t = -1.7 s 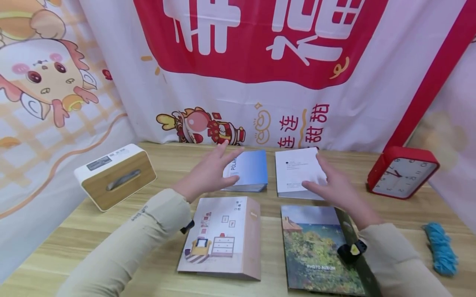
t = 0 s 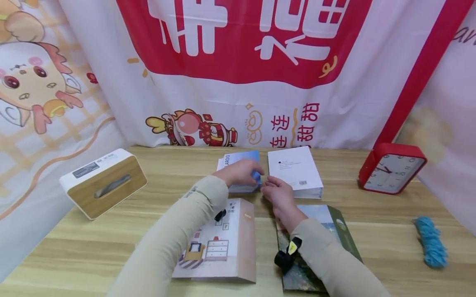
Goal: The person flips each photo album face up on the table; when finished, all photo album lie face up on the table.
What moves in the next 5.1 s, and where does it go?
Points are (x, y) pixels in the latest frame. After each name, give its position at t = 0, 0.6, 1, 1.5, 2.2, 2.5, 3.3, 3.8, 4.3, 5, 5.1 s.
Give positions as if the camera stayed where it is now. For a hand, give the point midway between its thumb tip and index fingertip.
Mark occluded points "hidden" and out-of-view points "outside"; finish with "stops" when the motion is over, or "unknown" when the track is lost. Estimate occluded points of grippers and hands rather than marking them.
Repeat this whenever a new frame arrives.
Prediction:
blue Polaroid photo album: (239, 170) (239, 170) (239, 169) (239, 166) (248, 164) (248, 162) (245, 161) (244, 162) (238, 163) stops
left hand: (257, 179) (257, 183) (257, 177) (256, 168) (254, 162) (249, 159) (239, 161) (235, 164) (231, 165) (233, 169) (236, 168)
right hand: (261, 182) (261, 181) (260, 182) (256, 179) (257, 167) (255, 164) (249, 164) (244, 172) (240, 173) stops

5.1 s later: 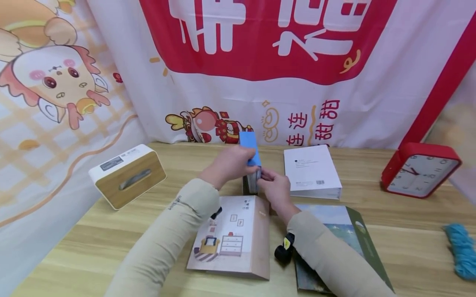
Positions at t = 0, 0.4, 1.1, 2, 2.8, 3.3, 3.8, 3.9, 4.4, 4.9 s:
blue Polaroid photo album: (251, 160) (250, 161) (246, 162) (242, 164) (243, 168) stops
left hand: (252, 166) (255, 168) (252, 166) (230, 165) (222, 178) (224, 179) (233, 163) (240, 162) (284, 163) (318, 173)
right hand: (254, 173) (255, 174) (252, 177) (250, 173) (245, 182) (251, 177) (278, 164) (286, 163) (330, 166) (347, 184)

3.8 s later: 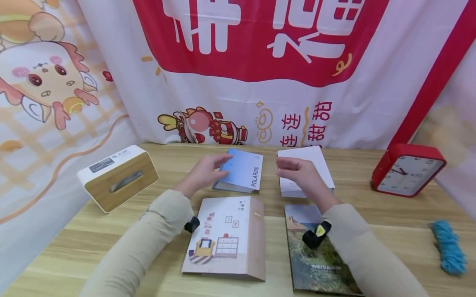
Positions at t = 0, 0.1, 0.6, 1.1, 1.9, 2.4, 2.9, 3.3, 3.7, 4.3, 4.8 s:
white photo album: (306, 172) (306, 172) (306, 172) (306, 172) (306, 172) (305, 171) (306, 169) (307, 163) (307, 156) stops
left hand: (228, 164) (235, 163) (279, 163) (312, 173) (326, 183) (321, 186) (324, 181) (321, 166) (311, 153) (295, 155) (297, 153)
right hand: (273, 165) (281, 163) (324, 167) (340, 184) (331, 190) (328, 190) (329, 186) (328, 172) (323, 153) (311, 153) (312, 153)

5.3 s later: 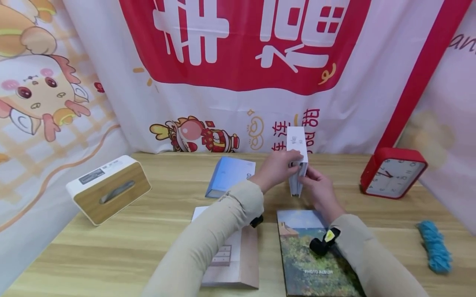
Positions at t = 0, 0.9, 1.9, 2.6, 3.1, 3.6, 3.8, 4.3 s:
white photo album: (297, 159) (288, 161) (296, 172) (300, 175) stops
left hand: (298, 163) (293, 161) (276, 173) (280, 185) (280, 188) (277, 171) (273, 167) (245, 195)
right hand: (297, 168) (294, 178) (305, 179) (309, 190) (308, 192) (309, 189) (302, 189) (282, 205)

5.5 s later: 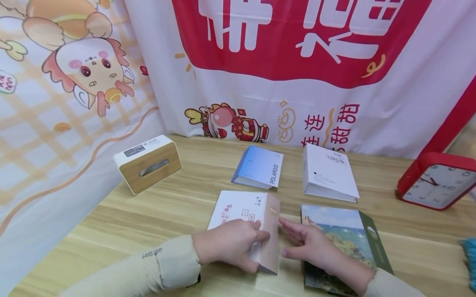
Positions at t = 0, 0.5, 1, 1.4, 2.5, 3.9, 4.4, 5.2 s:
pink illustrated photo album: (243, 230) (247, 225) (250, 219) (254, 213) (251, 208) (246, 204) (241, 204) (239, 206)
left hand: (258, 253) (263, 241) (262, 231) (259, 221) (238, 213) (247, 217) (244, 217) (222, 218)
right hand: (275, 233) (273, 235) (270, 231) (269, 219) (252, 213) (250, 213) (245, 217) (244, 222)

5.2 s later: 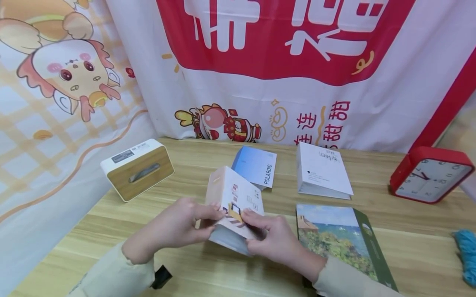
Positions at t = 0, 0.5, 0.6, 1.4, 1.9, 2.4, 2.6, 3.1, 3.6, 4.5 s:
left hand: (216, 225) (204, 227) (203, 228) (204, 232) (207, 227) (212, 235) (215, 224) (284, 213) (358, 242) (369, 280)
right hand: (240, 227) (235, 234) (233, 235) (229, 239) (231, 238) (276, 221) (301, 217) (356, 223) (380, 241) (372, 260)

